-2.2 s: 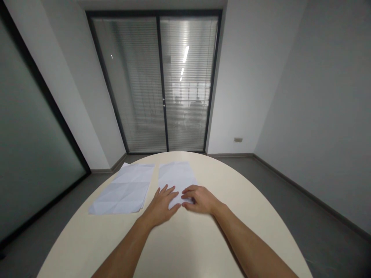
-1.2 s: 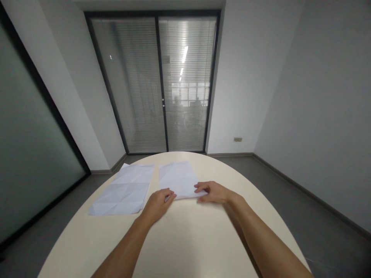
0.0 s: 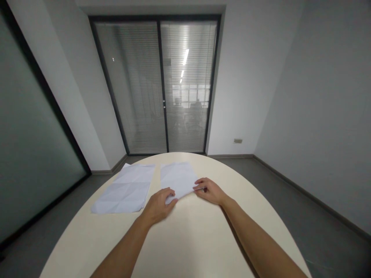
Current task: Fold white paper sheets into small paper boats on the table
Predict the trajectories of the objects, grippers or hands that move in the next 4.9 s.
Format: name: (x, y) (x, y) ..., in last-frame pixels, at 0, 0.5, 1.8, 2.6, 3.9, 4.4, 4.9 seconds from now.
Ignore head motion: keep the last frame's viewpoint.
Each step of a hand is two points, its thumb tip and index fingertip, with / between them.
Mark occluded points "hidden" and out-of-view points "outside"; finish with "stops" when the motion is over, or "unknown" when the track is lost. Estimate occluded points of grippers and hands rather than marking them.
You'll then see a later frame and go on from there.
white paper sheet: (178, 181) (179, 179) (181, 183) (181, 180) (183, 188) (188, 194) (187, 195)
left hand: (175, 199)/(176, 197) (171, 194)/(173, 194) (166, 186)/(165, 188) (166, 185)/(162, 181) (173, 200)/(176, 189) (178, 208)/(184, 196) (179, 208)/(184, 197)
right hand: (196, 192)/(193, 190) (198, 189)/(196, 187) (199, 181)/(199, 187) (199, 181)/(199, 182) (200, 184)/(197, 177) (184, 193)/(180, 186) (194, 187)/(195, 178)

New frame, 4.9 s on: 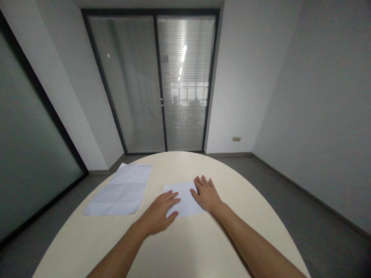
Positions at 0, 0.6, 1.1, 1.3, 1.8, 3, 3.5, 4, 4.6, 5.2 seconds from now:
white paper sheet: (185, 198) (182, 198) (183, 197) (183, 198) (182, 194) (179, 189) (186, 203) (188, 207) (181, 194) (179, 191)
left hand: (175, 213)/(181, 201) (175, 209)/(176, 195) (176, 213)/(180, 196) (174, 207)/(176, 194) (178, 212)/(182, 200) (173, 204)/(177, 198) (180, 215)/(185, 216) (181, 214)/(186, 210) (167, 199)/(169, 191) (172, 202)/(172, 194)
right hand: (192, 189)/(193, 179) (187, 196)/(189, 183) (187, 198)/(187, 184) (192, 193)/(188, 186) (192, 193)/(187, 184) (192, 204)/(185, 201) (184, 204)/(177, 191) (187, 196)/(184, 185) (184, 207)/(179, 196) (186, 217)/(180, 198)

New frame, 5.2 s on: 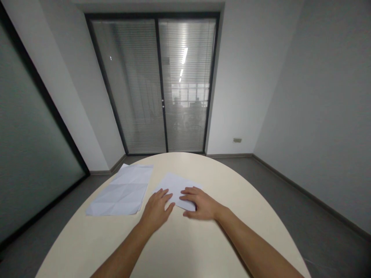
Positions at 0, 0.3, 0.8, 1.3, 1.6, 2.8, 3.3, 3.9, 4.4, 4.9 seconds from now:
left hand: (172, 203)/(172, 195) (173, 203)/(175, 200) (172, 202)/(174, 202) (173, 204)/(177, 196) (175, 205)/(182, 199) (174, 204)/(180, 201) (178, 212)/(184, 208) (177, 221)/(186, 202) (177, 221)/(186, 205) (176, 219)/(183, 201)
right hand: (186, 218)/(180, 199) (186, 213)/(180, 200) (189, 195)/(192, 200) (191, 190)/(189, 184) (192, 191)/(188, 182) (182, 204)/(176, 197) (186, 197)/(186, 187) (185, 203)/(186, 187) (193, 191)/(193, 185) (187, 199)/(184, 190)

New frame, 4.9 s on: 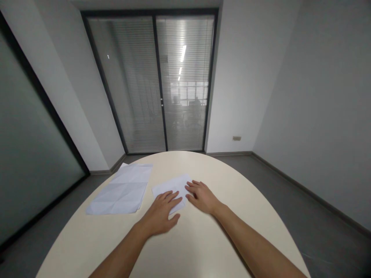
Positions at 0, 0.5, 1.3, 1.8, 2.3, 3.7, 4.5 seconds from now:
left hand: (177, 216)/(183, 199) (177, 217)/(185, 200) (176, 205)/(183, 201) (173, 201)/(181, 199) (176, 203)/(181, 197) (176, 214)/(181, 201) (176, 207)/(180, 202)
right hand: (187, 196)/(184, 187) (187, 200)/(185, 185) (187, 201)/(183, 189) (186, 207)/(182, 196) (185, 205)/(180, 195) (189, 198)/(185, 189) (186, 206)/(183, 198)

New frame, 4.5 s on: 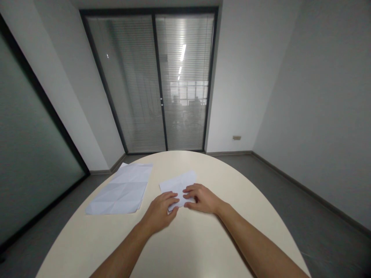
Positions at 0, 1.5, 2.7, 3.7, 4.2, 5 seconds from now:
left hand: (176, 207)/(180, 202) (170, 196)/(172, 185) (169, 198)/(173, 197) (177, 205)/(180, 194) (180, 220)/(188, 208) (169, 195)/(171, 195)
right hand: (186, 206)/(183, 199) (189, 204)/(181, 196) (190, 203)/(181, 198) (187, 206)/(180, 193) (188, 199)/(183, 190) (188, 198)/(184, 190)

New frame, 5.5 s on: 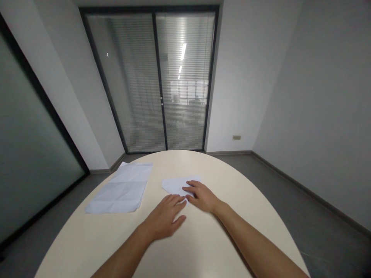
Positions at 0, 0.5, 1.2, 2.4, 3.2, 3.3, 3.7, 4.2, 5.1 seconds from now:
white paper sheet: (181, 189) (181, 190) (181, 191) (181, 198) (181, 193) (181, 193) (181, 193) (180, 194) (181, 196)
left hand: (184, 217)/(190, 203) (177, 201)/(178, 195) (178, 204)/(183, 202) (177, 202)/(180, 196) (176, 203)/(179, 197) (176, 203)/(179, 198) (172, 196)/(174, 199) (170, 194)/(173, 193) (167, 196)/(172, 190)
right hand: (187, 197)/(183, 188) (189, 201)/(184, 193) (187, 203)/(180, 193) (188, 206)/(184, 192) (189, 202)/(185, 191) (189, 202)/(185, 192) (188, 200)/(185, 194) (190, 191)/(189, 193) (193, 191)/(187, 188)

